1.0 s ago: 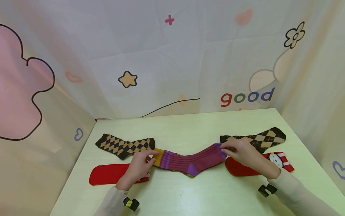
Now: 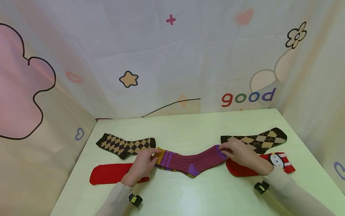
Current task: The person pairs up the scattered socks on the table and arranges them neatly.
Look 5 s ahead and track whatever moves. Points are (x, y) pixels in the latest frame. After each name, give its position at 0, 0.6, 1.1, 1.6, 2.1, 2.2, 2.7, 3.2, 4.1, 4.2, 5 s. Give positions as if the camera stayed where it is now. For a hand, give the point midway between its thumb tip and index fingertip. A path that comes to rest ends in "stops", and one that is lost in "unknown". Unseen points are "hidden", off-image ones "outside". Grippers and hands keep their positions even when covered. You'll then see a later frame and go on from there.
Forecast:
left hand: (163, 152) (163, 154) (163, 154) (163, 154) (164, 154) (164, 153) (169, 153) (177, 158) stops

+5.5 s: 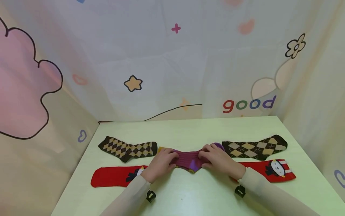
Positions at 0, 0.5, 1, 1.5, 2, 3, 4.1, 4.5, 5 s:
purple ribbed socks with yellow cuffs: (190, 159) (189, 153) (189, 147) (190, 142) (191, 136) (191, 129) (190, 125) stops
left hand: (179, 157) (180, 152) (179, 147) (179, 141) (180, 136) (177, 132) stops
right hand: (201, 159) (200, 153) (200, 148) (201, 142) (201, 137) (201, 132) (200, 130) unknown

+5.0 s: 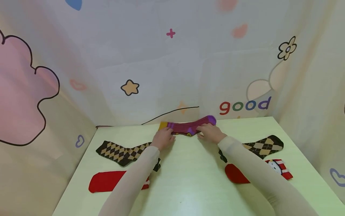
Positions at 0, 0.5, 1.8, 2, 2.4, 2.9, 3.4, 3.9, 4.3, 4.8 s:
left hand: (175, 132) (169, 131) (131, 137) (125, 138) (119, 143) (117, 145) stops
right hand: (198, 132) (190, 131) (160, 135) (156, 136) (149, 140) (146, 143) (147, 146) stops

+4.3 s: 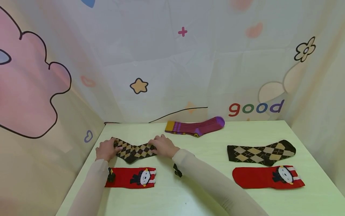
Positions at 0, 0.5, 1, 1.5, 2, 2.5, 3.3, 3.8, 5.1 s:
brown argyle sock: (132, 152) (132, 152) (132, 152) (132, 152) (133, 150) (135, 145) (142, 140) (149, 139) (172, 144)
left hand: (125, 142) (125, 142) (125, 144) (125, 146) (123, 143) (119, 139) (120, 134) (126, 134) (146, 138)
right hand: (153, 145) (153, 147) (154, 149) (155, 149) (156, 146) (157, 142) (166, 137) (175, 136) (198, 143)

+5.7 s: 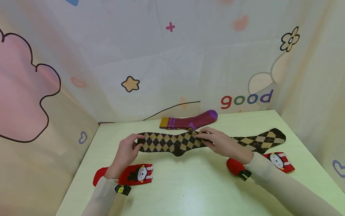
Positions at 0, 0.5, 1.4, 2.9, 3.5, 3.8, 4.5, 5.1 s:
brown argyle sock: (174, 143) (178, 147) (188, 155) (191, 166) stops
left hand: (148, 139) (152, 143) (162, 149) (167, 158) stops
right hand: (200, 138) (205, 142) (214, 149) (216, 156) (216, 154) stops

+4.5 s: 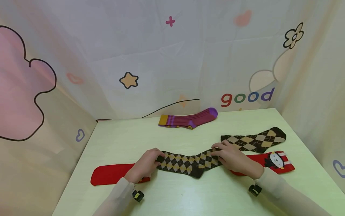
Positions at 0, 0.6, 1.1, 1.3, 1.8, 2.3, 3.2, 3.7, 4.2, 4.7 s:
brown argyle sock: (191, 164) (192, 164) (192, 164) (192, 164) (192, 164) (193, 166) (200, 167) stops
left hand: (166, 157) (166, 157) (167, 157) (167, 157) (167, 157) (169, 156) (201, 140) (214, 136) (223, 134) (227, 135)
right hand: (213, 153) (213, 153) (213, 154) (213, 154) (213, 154) (216, 152) (237, 136) (242, 132) (250, 130) (257, 129)

